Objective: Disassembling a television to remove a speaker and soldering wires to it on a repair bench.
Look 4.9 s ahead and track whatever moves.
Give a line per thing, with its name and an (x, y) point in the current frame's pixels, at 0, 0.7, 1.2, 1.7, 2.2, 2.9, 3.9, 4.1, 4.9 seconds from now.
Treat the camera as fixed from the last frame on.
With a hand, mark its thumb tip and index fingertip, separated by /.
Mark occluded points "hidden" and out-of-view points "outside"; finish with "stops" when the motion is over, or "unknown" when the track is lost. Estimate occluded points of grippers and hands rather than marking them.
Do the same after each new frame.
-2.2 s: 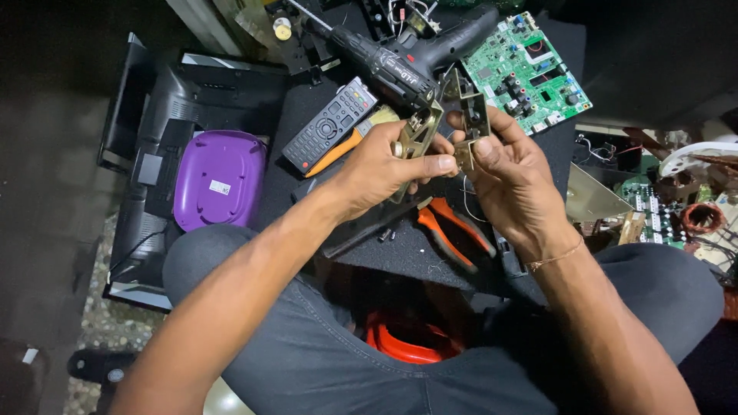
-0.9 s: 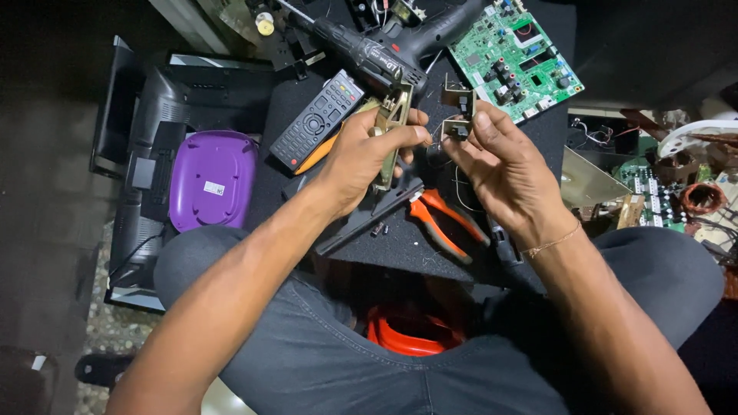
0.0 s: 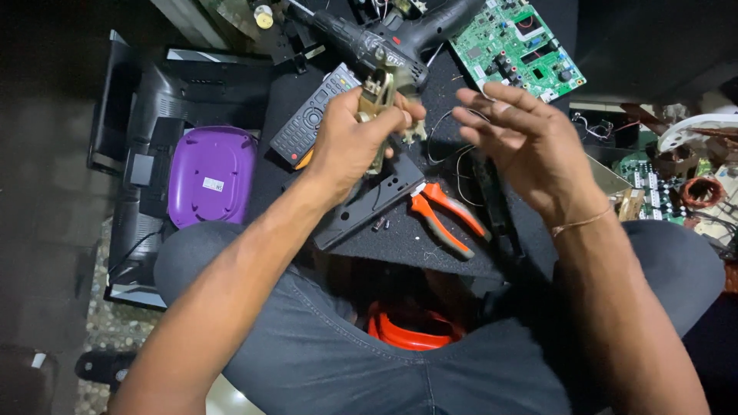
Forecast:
slim brass-colored TV speaker: (377, 106) (369, 93) (337, 76) (345, 68) (409, 108) (317, 94) (354, 111) (364, 122) (325, 96)
thin white and gray wires: (458, 171) (457, 173) (473, 133) (545, 166) (505, 198) (455, 144) (527, 154) (500, 184) (507, 93)
left hand: (411, 119)/(415, 114) (401, 105)/(386, 108) (360, 97)/(352, 95) (371, 76)/(343, 86) (448, 124)/(436, 102) (339, 55)/(344, 66) (388, 80)/(382, 93) (399, 90)/(388, 111) (367, 82)/(355, 93)
right hand: (490, 105)/(486, 88) (447, 161)/(448, 153) (540, 79)/(542, 76) (574, 73)/(561, 67) (571, 103)/(556, 96) (492, 150)/(464, 144) (554, 90)/(533, 82) (513, 112)/(489, 116) (577, 85)/(561, 101)

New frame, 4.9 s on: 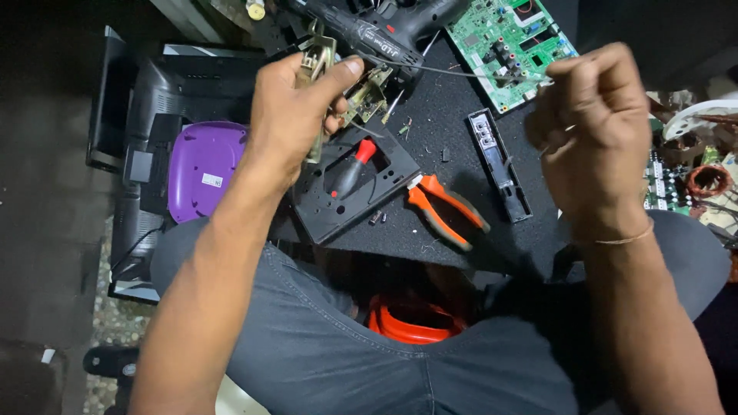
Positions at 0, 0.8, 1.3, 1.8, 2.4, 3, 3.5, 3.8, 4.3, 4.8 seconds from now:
slim brass-colored TV speaker: (316, 86) (392, 139) (400, 145) (394, 124) (371, 104) (386, 97) (400, 93) (405, 102) (437, 135) (454, 166)
thin white and gray wires: (496, 76) (616, 135) (504, 149) (453, 161) (458, 189) (465, 200) (479, 193) (490, 187) (491, 183) (500, 134)
left hand: (359, 71)/(347, 83) (423, 162)/(413, 135) (418, 149)/(421, 122) (381, 85)/(426, 80) (375, 79)/(366, 72) (335, 59)/(371, 69) (343, 62)/(392, 84) (337, 62)/(397, 85) (421, 125)/(437, 101) (455, 160)/(438, 109)
right hand: (575, 69)/(559, 86) (712, 28)/(688, 17) (523, 92)/(507, 98) (457, 132)/(442, 138) (417, 162)/(419, 183) (444, 136)/(431, 147) (470, 116)/(455, 135) (484, 106)/(469, 123) (492, 96)/(479, 113) (460, 120)/(455, 135)

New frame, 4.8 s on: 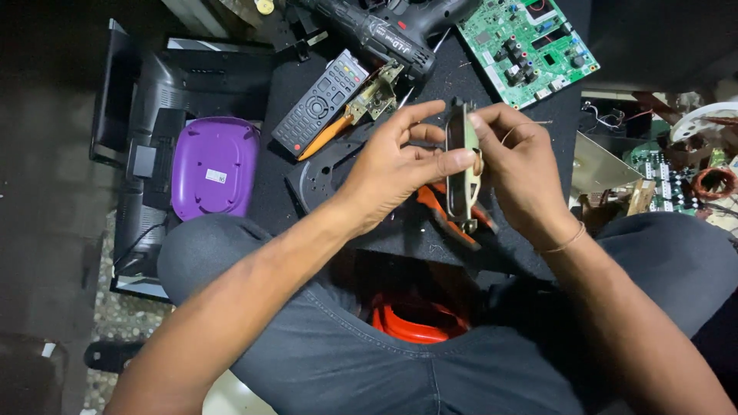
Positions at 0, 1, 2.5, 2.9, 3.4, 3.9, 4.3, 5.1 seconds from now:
slim brass-colored TV speaker: (462, 165) (461, 107) (485, 98) (466, 104) (466, 106) (466, 100) stops
thin white and gray wires: (510, 133) (596, 183) (501, 193) (510, 198) (529, 210) (531, 199) (512, 202) (455, 198)
left hand: (464, 159)/(447, 107) (451, 108)/(452, 51) (512, 100)/(461, 74) (473, 116)/(466, 119) (451, 128)/(458, 106) (538, 130)/(540, 137) (504, 137)/(506, 145) (448, 131)/(455, 137)
right hand: (469, 118)/(464, 133) (571, 191)/(544, 186) (502, 167)/(503, 159) (510, 163)/(507, 163) (512, 167)/(511, 162) (562, 121)/(572, 111) (556, 111)/(551, 116) (480, 155)/(487, 128)

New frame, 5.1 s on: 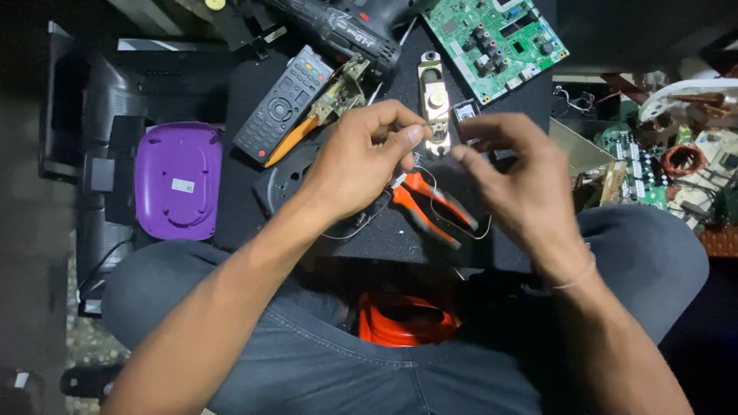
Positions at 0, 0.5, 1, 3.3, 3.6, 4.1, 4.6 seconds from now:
thin white and gray wires: (432, 202) (445, 206) (445, 194) (429, 209) stops
orange soldering iron: hidden hidden hidden (649, 89) (598, 121) (564, 120) (558, 126)
left hand: (421, 132)/(428, 138) (477, 146)/(473, 155) (429, 116)/(434, 114) (424, 134)/(420, 140) (427, 129)/(422, 137) (426, 129)/(423, 135) (430, 131)/(420, 145)
right hand: (455, 155)/(460, 126) (492, 144)/(495, 147) (723, 101)/(691, 125) (667, 93)/(656, 76) (601, 112)/(605, 105) (563, 115)/(567, 106) (556, 122)/(567, 113)

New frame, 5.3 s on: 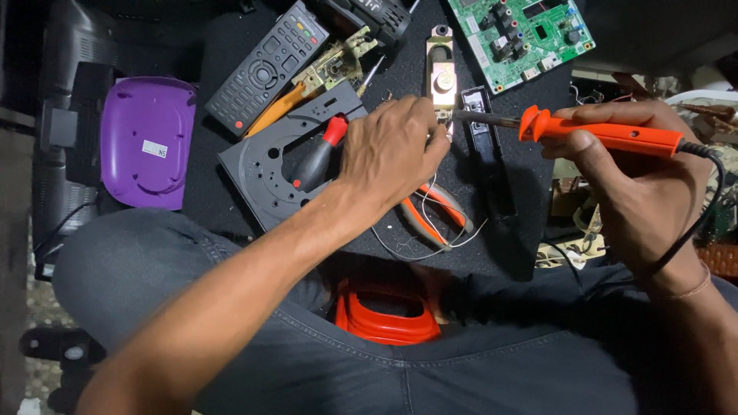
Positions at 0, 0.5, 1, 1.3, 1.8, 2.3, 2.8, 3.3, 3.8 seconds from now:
orange soldering iron: (573, 130) (562, 133) (552, 138) (544, 144) (538, 147) (536, 147) (547, 142) (536, 144) (532, 143)
right hand: (570, 127)/(579, 120) (557, 136)/(567, 125) (550, 144)/(558, 131) (539, 153)/(549, 141) (530, 158)/(540, 148) (527, 159)/(539, 144) (541, 154)/(553, 136) (529, 154)/(539, 140) (531, 157)/(543, 139)

